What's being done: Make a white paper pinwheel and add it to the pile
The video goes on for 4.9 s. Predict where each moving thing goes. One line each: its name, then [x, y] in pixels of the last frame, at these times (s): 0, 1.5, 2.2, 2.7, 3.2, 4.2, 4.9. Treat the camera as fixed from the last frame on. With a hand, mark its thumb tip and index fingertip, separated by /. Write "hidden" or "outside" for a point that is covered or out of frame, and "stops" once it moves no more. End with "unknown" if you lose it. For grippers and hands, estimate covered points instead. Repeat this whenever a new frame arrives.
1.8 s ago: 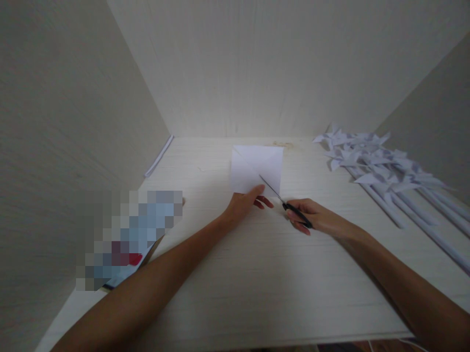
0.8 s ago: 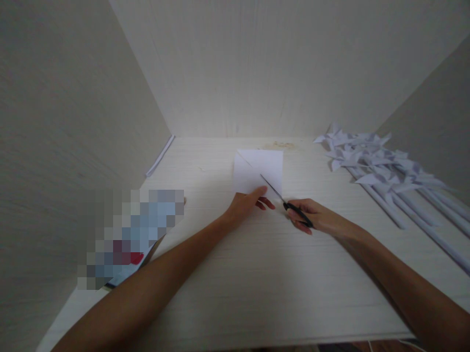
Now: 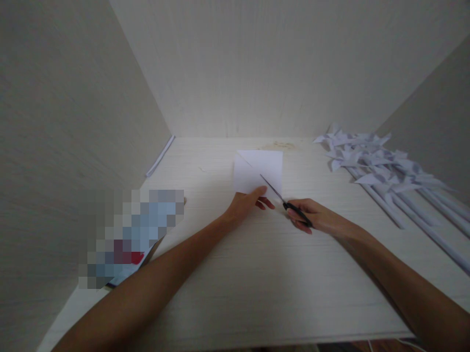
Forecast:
white paper square: [258, 173] [264, 172] [259, 172] [255, 170] [259, 172] [251, 171] [227, 165]
black-handled scissors: [284, 203] [304, 180] [300, 176] [299, 183] [301, 183] [297, 179] [274, 201]
left hand: [266, 186]/[268, 195] [270, 188]/[271, 201] [270, 188]/[269, 198] [267, 185]/[270, 192] [269, 188]/[269, 199] [266, 184]/[265, 190] [244, 170]/[247, 172]
right hand: [283, 212]/[298, 224] [281, 195]/[289, 194] [278, 192]/[286, 193] [272, 205]/[283, 196] [272, 200]/[283, 195] [274, 192]/[284, 196] [270, 208]/[286, 224]

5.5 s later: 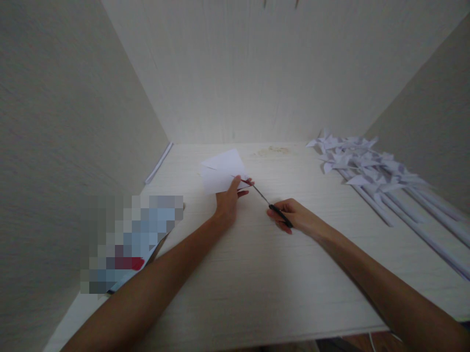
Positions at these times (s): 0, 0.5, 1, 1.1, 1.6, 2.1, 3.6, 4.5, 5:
white paper square: [224, 170] [224, 170] [225, 171] [234, 171] [261, 182] [267, 179] [257, 175] [247, 176] [248, 176]
black-handled scissors: [269, 203] [268, 203] [274, 195] [286, 184] [299, 181] [311, 178] [289, 185] stops
left hand: [241, 175]/[244, 177] [242, 175]/[244, 177] [242, 175]/[241, 176] [251, 179]/[251, 182] [263, 187]/[264, 192] [257, 189]/[258, 188] [265, 190]/[259, 198] [261, 189]/[254, 201] [262, 189]/[256, 202]
right hand: [265, 213]/[281, 226] [265, 213]/[282, 225] [266, 205]/[277, 217] [272, 196]/[275, 206] [276, 195]/[285, 196] [289, 186]/[297, 190] [269, 200]/[278, 200] [269, 203]/[275, 201] [268, 204]/[274, 201]

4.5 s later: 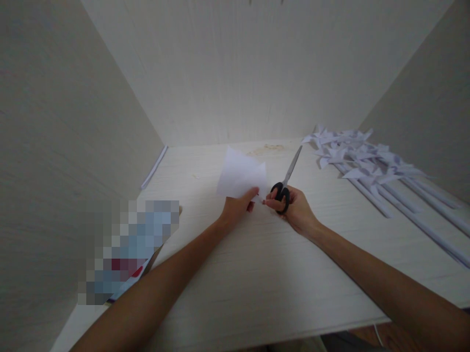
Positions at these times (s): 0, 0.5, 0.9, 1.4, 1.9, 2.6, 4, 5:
white paper square: [242, 176] [244, 176] [247, 179] [250, 180] [222, 175] [219, 178] [217, 178] [253, 182]
black-handled scissors: [284, 184] [286, 184] [287, 183] [288, 183] [271, 191] [264, 205] [265, 199] [292, 179]
left hand: [257, 188]/[251, 201] [258, 188]/[253, 202] [262, 192]/[258, 203] [264, 195]/[259, 203] [241, 177]/[239, 181] [238, 176]/[241, 179] [233, 175]/[236, 178] [270, 197]/[269, 201]
right hand: [266, 202]/[271, 200] [265, 203]/[271, 199] [265, 199]/[274, 200] [264, 200]/[275, 200] [263, 205]/[269, 210] [260, 212]/[277, 226] [261, 219]/[270, 218] [272, 195]/[279, 193]

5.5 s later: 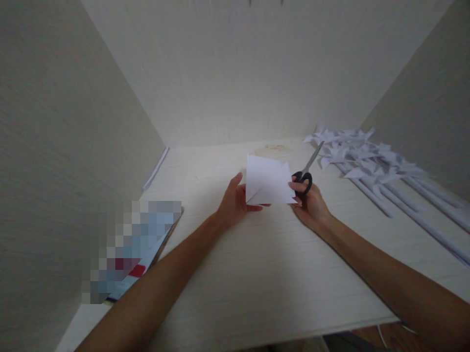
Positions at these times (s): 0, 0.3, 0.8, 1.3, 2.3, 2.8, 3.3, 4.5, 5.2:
white paper square: [267, 181] [268, 194] [255, 178] [256, 181] [254, 178] [254, 179] [227, 173] stops
black-handled scissors: [305, 171] [299, 171] [299, 174] [294, 176] [289, 182] [287, 182] [271, 197] [268, 204] [267, 203]
left hand: [246, 174]/[265, 188] [258, 192]/[265, 190] [260, 187]/[254, 185] [268, 194]/[264, 197] [267, 191]/[263, 195] [268, 193]/[264, 199] [242, 177]/[244, 177] [240, 177]/[241, 178] [238, 176]/[236, 177]
right hand: [288, 185]/[293, 182] [286, 189]/[289, 186] [286, 180]/[288, 188] [274, 192]/[280, 192] [267, 202]/[276, 200] [266, 201]/[277, 200] [267, 205]/[276, 217] [264, 212]/[279, 222] [264, 215]/[281, 221]

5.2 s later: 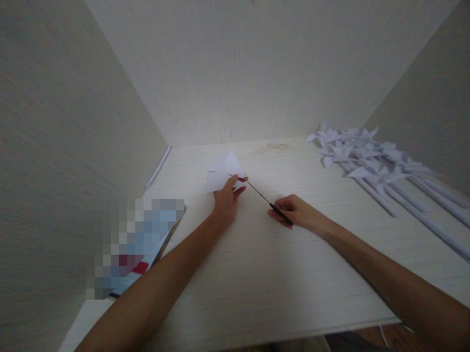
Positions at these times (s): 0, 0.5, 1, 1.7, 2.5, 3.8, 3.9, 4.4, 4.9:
white paper square: [225, 172] [260, 181] [267, 179] [269, 190] [249, 175] [256, 178] [255, 177] [222, 174] [222, 175]
black-handled scissors: [269, 202] [293, 179] [301, 173] [309, 171] [288, 185] [288, 184] [288, 184] [270, 197] [268, 204]
left hand: [240, 175]/[238, 176] [273, 197]/[272, 200] [253, 181]/[250, 185] [272, 205]/[269, 196] [261, 185]/[257, 193] [268, 193]/[264, 199] [268, 195]/[263, 202] [240, 176]/[243, 178] [239, 175]/[240, 175]
right hand: [265, 214]/[282, 221] [274, 194]/[282, 196] [284, 188]/[292, 188] [290, 180]/[294, 181] [267, 206]/[274, 200] [267, 204]/[278, 200] [268, 203]/[278, 200] [265, 207]/[275, 216] [263, 215]/[277, 224]

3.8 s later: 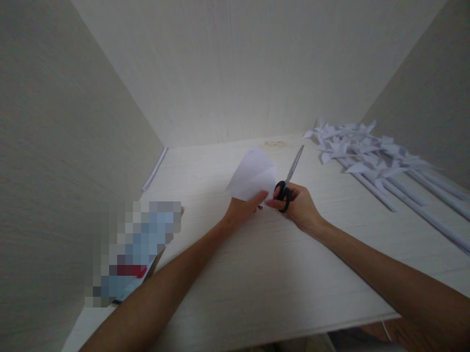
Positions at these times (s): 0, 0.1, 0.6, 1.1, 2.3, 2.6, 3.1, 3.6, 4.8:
white paper square: [253, 177] [253, 176] [219, 174] [219, 175] [219, 174] [219, 173] [211, 175] [216, 177] [219, 176]
black-handled scissors: [286, 182] [286, 182] [268, 196] [266, 203] [266, 203] [266, 203] [269, 199] [280, 181] [256, 158]
left hand: [267, 192]/[262, 198] [267, 193]/[261, 201] [238, 175]/[241, 177] [236, 175]/[237, 175] [237, 176]/[238, 175] [237, 176]/[238, 176] [231, 174]/[232, 174] [235, 176]/[234, 176] [236, 177]/[236, 177]
right hand: [266, 203]/[276, 198] [266, 202]/[277, 199] [264, 206]/[274, 215] [262, 214]/[277, 223] [263, 212]/[279, 221] [262, 212]/[279, 221] [264, 209]/[278, 218] [286, 189]/[287, 189] [265, 162]/[264, 161]

